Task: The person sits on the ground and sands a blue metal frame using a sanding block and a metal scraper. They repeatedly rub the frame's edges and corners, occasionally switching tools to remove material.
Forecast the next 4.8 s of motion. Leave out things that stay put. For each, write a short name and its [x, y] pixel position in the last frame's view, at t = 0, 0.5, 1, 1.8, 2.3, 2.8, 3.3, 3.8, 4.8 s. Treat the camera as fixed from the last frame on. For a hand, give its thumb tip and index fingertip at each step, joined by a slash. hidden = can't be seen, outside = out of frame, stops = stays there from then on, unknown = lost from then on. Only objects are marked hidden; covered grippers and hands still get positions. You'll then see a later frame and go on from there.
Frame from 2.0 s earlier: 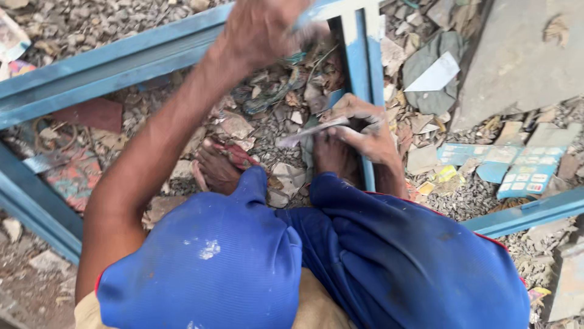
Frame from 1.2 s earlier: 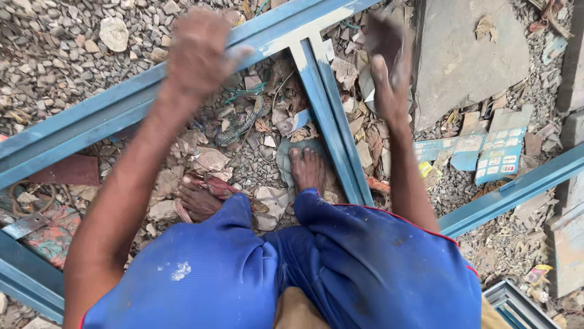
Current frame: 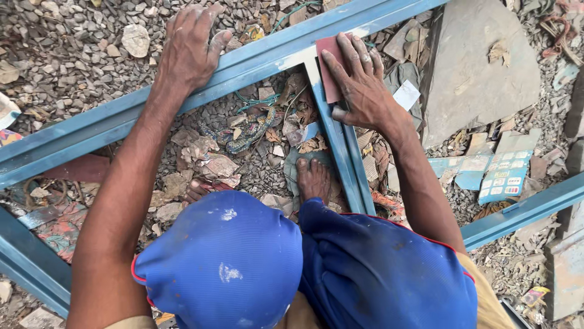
reddish sanding block: [332, 69] [345, 80] [311, 83] [248, 88] [261, 85] [301, 59] [353, 39] [318, 54] [332, 48]
left hand: [227, 36]/[217, 9] [228, 37]/[217, 11] [248, 71]/[242, 41] [238, 52]/[231, 44] [235, 48]/[226, 27] [236, 47]/[228, 28] [238, 45]/[228, 30] [239, 45]/[228, 35] [234, 51]/[222, 44]
right hand: [335, 118]/[328, 53] [332, 99]/[351, 64] outside [255, 109]/[250, 73] [286, 93]/[268, 73] [333, 79]/[305, 51] [343, 67]/[340, 46] [314, 78]/[312, 45] [327, 68]/[321, 48]

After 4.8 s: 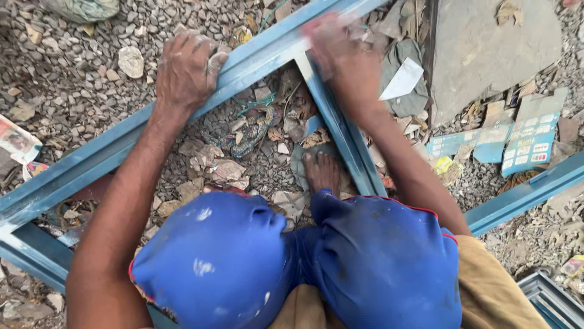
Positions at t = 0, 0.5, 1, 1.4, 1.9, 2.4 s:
reddish sanding block: [324, 35] [312, 56] [361, 40] [331, 41] [338, 91] [322, 53]
left hand: [226, 55]/[214, 49] [227, 54]/[216, 49] [227, 53]/[213, 44] [223, 59]/[210, 49] [267, 55]/[265, 16] [294, 27]/[287, 15]
right hand: [322, 56]/[313, 36] [330, 48]/[328, 24] [364, 57]/[363, 17] [302, 90]/[323, 46] [296, 98]/[320, 58] [295, 96]/[320, 55]

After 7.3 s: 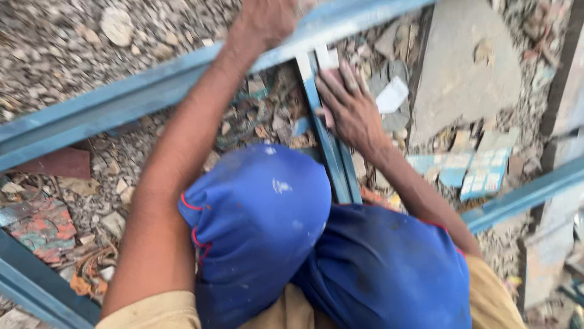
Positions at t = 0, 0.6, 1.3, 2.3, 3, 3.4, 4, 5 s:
reddish sanding block: [332, 94] [337, 86] [324, 74] [324, 65] [328, 144] [306, 140] [305, 74] [294, 67]
left hand: [314, 15]/[301, 8] outside [306, 8]/[290, 5] [310, 5]/outside [314, 63]/outside [276, 43]/[276, 11] [274, 42]/[266, 15] unknown
right hand: [314, 98]/[316, 68] [320, 92]/[317, 63] [310, 94]/[308, 67] [313, 95]/[313, 68] [330, 149]/[333, 120] [289, 165]/[309, 130] [307, 96]/[313, 66] [304, 92]/[302, 67]

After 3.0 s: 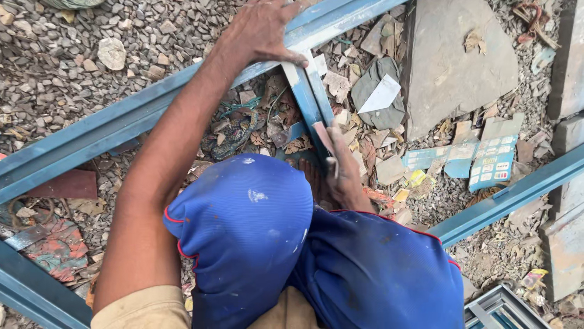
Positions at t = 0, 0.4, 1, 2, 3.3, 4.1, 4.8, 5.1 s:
reddish sanding block: [326, 146] [305, 145] [297, 81] [286, 75] [319, 40] [305, 40] [294, 41] [298, 38]
left hand: [306, 70]/[302, 3] [266, 54]/[264, 24] [265, 53]/[255, 29] unknown
right hand: [329, 151]/[329, 122] [290, 171]/[307, 134] [300, 101]/[303, 72] [298, 98]/[294, 74] [300, 59]/[325, 36] unknown

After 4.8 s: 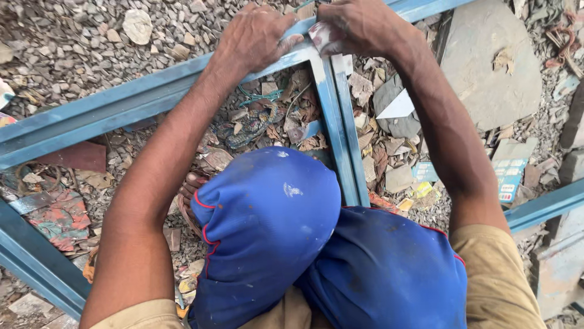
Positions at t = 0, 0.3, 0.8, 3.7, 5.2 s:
reddish sanding block: [323, 36] [328, 34] [325, 42] [304, 65] [314, 103]
left hand: [298, 40]/[291, 21] [299, 40]/[290, 20] [300, 42]/[291, 20] [293, 25]/[291, 18] [296, 23]/[290, 17]
right hand: [327, 53]/[323, 24] [329, 53]/[329, 28] [330, 50]/[327, 31] [319, 98]/[309, 68] [318, 100]/[312, 74]

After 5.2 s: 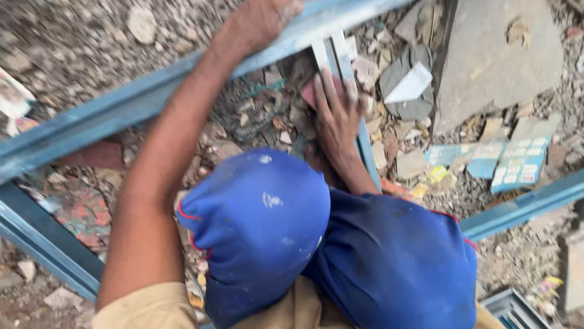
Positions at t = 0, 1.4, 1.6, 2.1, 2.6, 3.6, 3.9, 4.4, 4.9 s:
reddish sanding block: [321, 92] [323, 85] [320, 72] [295, 63] [250, 90] [389, 112] [389, 38] [174, 119] [294, 42]
left hand: [299, 11]/[292, 6] [310, 30]/outside [308, 29]/outside outside unknown
right hand: [324, 88]/[317, 63] [327, 92]/[320, 60] [328, 93]/[321, 61] [312, 73]/[304, 40] [271, 96]/[254, 73] [383, 113]/[392, 95] [403, 52]/[394, 31] [198, 128]/[173, 106] [396, 76]/[434, 62]

